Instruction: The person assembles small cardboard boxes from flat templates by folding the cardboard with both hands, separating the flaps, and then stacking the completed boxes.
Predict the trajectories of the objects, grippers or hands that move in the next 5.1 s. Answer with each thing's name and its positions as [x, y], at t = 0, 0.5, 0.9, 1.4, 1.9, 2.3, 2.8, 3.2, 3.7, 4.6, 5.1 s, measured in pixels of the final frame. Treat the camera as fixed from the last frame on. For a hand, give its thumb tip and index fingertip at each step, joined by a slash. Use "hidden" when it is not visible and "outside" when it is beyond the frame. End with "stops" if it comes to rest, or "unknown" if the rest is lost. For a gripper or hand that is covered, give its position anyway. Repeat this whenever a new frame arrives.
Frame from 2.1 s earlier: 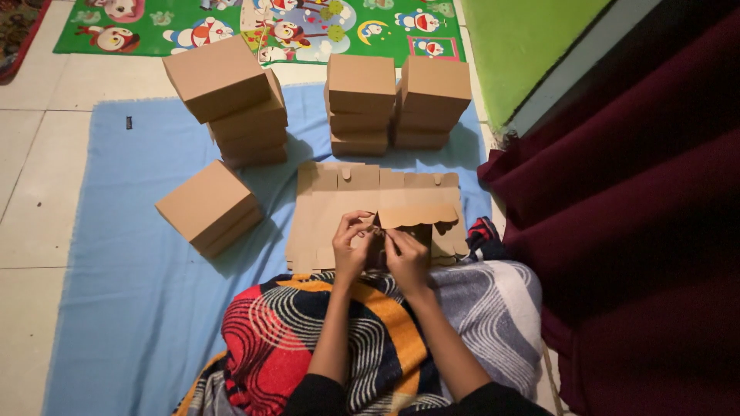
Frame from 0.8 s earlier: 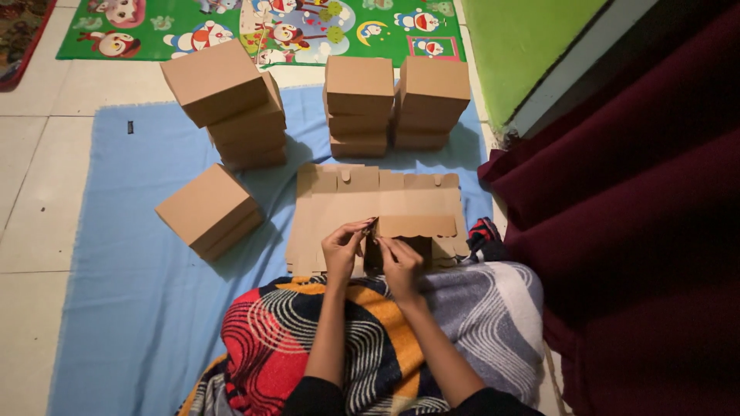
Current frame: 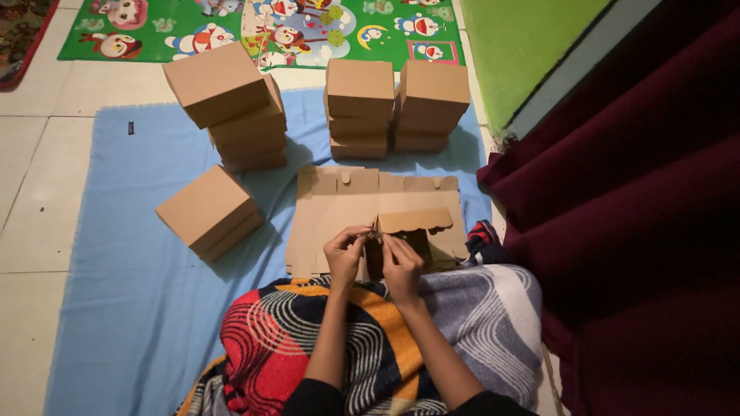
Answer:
left hand: [368, 235]/[369, 231] [363, 233]/[362, 230] [381, 239]/[363, 223] [371, 235]/[364, 222] [368, 235]/[364, 228] [366, 235]/[359, 225] [369, 236]/[359, 226] [374, 244]/[367, 234] [375, 246]/[363, 234] [360, 238]/[371, 216] [369, 262]/[364, 225]
right hand: [383, 241]/[380, 234] [386, 238]/[386, 233] [392, 240]/[392, 233] [387, 238]/[391, 227] [383, 240]/[383, 233] [382, 243]/[379, 235] [382, 245]/[380, 238] [379, 245]/[383, 238] [383, 253]/[386, 234] [437, 244]/[426, 219] [434, 258]/[428, 237]

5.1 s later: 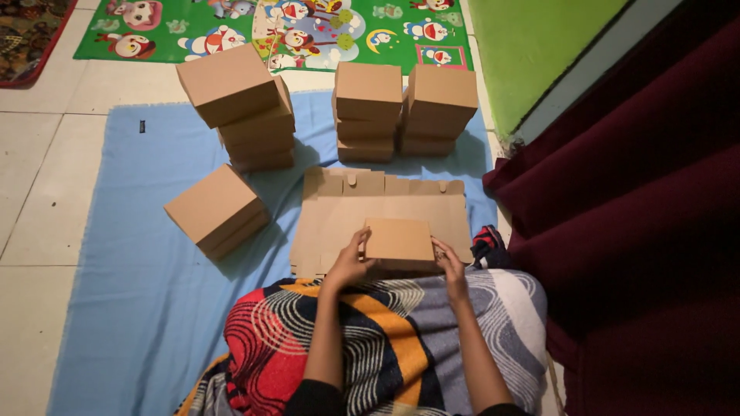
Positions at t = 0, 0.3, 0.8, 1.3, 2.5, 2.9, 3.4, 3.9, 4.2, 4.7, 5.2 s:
small brown cardboard box: [399, 244] [399, 246] [401, 249] [399, 250] [220, 199] [217, 195] [211, 197] stops
foldable brown cardboard box template: [382, 216] [382, 216] [382, 216] [382, 216] [382, 216] [382, 216] [382, 216] [382, 216] [382, 216] [399, 227] [436, 188]
left hand: [374, 264]/[369, 226] [377, 252]/[367, 232] [377, 255]/[364, 238] [374, 260]/[365, 243] [321, 246]/[302, 235] [321, 246]/[305, 233] [355, 250]/[318, 239] [352, 266]/[324, 249] [352, 262]/[330, 246] [351, 254]/[321, 237] [373, 266]/[376, 242]
right hand: [438, 260]/[432, 239] [435, 252]/[433, 241] [434, 256]/[439, 245] [424, 260]/[433, 248] [258, 186]/[262, 175] [247, 189]/[271, 172] [452, 262]/[464, 259] [452, 253]/[470, 251] [451, 255]/[463, 249] [473, 250]/[478, 246] [526, 211]/[530, 199]

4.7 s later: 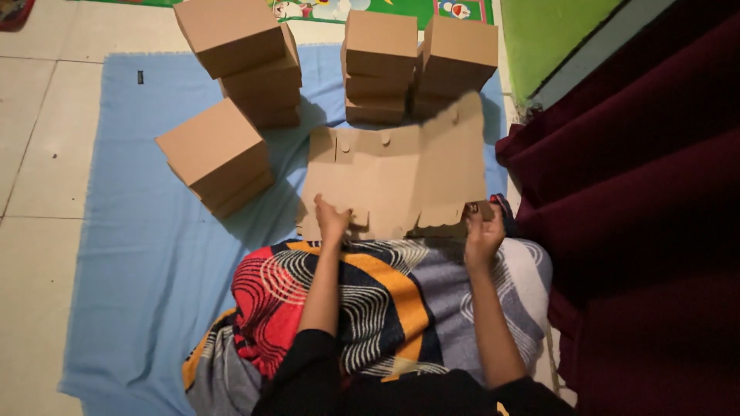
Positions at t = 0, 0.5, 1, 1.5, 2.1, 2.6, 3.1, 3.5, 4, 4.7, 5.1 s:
foldable brown cardboard box template: [400, 183] [441, 140] [390, 156] [383, 156] [384, 163] [387, 163] [387, 159] [376, 169] stops
left hand: [350, 212]/[320, 194] [372, 222]/[375, 200] [390, 221]/[375, 214] [395, 222]/[389, 218] [410, 225]/[406, 203] [410, 231]/[405, 228] [405, 223]/[411, 217] [407, 229]/[407, 222] [402, 221]/[402, 217] stops
right hand: [473, 209]/[478, 205] [531, 169]/[536, 157] [470, 104]/[478, 74] [429, 200]/[431, 199] [421, 212]/[422, 212] [424, 209]/[425, 211] [418, 217]/[419, 213] [419, 214]/[420, 211] [413, 218]/[414, 216] [414, 219]/[416, 217] [414, 240]/[405, 223]

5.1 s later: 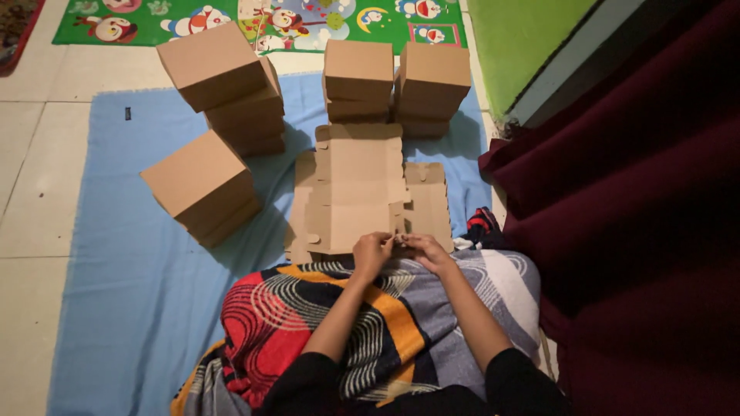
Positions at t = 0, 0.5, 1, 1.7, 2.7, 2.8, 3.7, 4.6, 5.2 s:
foldable brown cardboard box template: [360, 192] [355, 192] [353, 192] [354, 192] [359, 193] [362, 193] [383, 186] [390, 183] [390, 182]
left hand: [392, 240]/[391, 237] [389, 242]/[387, 239] [385, 243]/[385, 240] [385, 244]/[382, 242] [389, 250]/[395, 244] [389, 251]/[396, 245] [361, 229]/[359, 229] [364, 242]/[362, 231] [373, 242]/[363, 231]
right hand: [404, 261]/[394, 244] [402, 241]/[400, 236] [403, 241]/[402, 236] [398, 246]/[395, 240] [396, 247]/[397, 243] [394, 247]/[396, 244] [416, 232]/[424, 213] [399, 237]/[397, 240] [388, 239]/[386, 237]

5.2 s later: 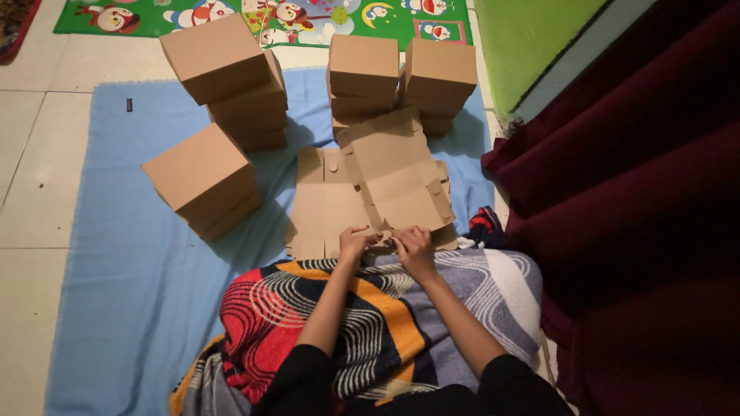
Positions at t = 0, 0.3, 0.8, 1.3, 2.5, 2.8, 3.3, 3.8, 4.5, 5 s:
foldable brown cardboard box template: [393, 179] [394, 179] [394, 180] [391, 180] [385, 182] [397, 192] [403, 198] [390, 206] [369, 218] [369, 218]
left hand: [375, 239]/[365, 228] [376, 237]/[366, 226] [378, 239]/[370, 230] [382, 238]/[373, 231] [367, 235]/[360, 215] [361, 238]/[363, 214] [362, 241]/[366, 213] [378, 220]/[376, 197] [394, 215]/[390, 191] [395, 220]/[400, 207]
right hand: [390, 237]/[388, 234] [389, 239]/[384, 229] [390, 245]/[384, 228] [387, 246]/[384, 225] [429, 222]/[445, 210] [434, 223]/[444, 214] [420, 228]/[436, 211] [418, 230]/[413, 232] [405, 257]/[395, 222] [411, 249]/[403, 221]

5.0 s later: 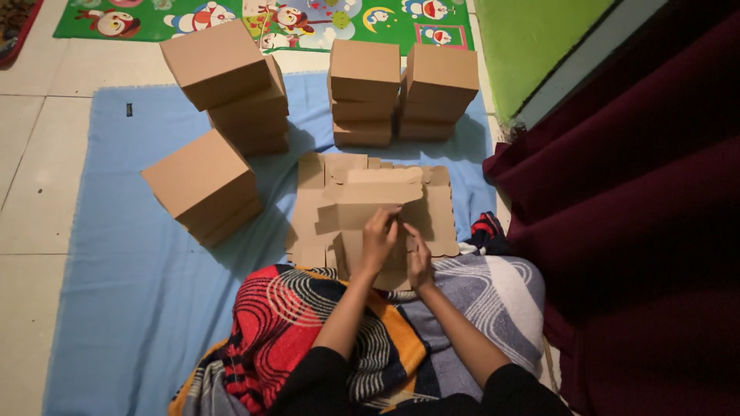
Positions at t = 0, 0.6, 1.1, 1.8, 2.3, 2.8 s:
foldable brown cardboard box template: [370, 221] [397, 213] [395, 216] stops
left hand: [395, 223]/[401, 210] [411, 239]/[412, 233] [409, 236]/[409, 238] stops
right hand: [413, 252]/[404, 224] [422, 232]/[423, 234] [423, 231]/[425, 231] [419, 228]/[423, 229] [426, 230]/[429, 229] [416, 232]/[419, 235]

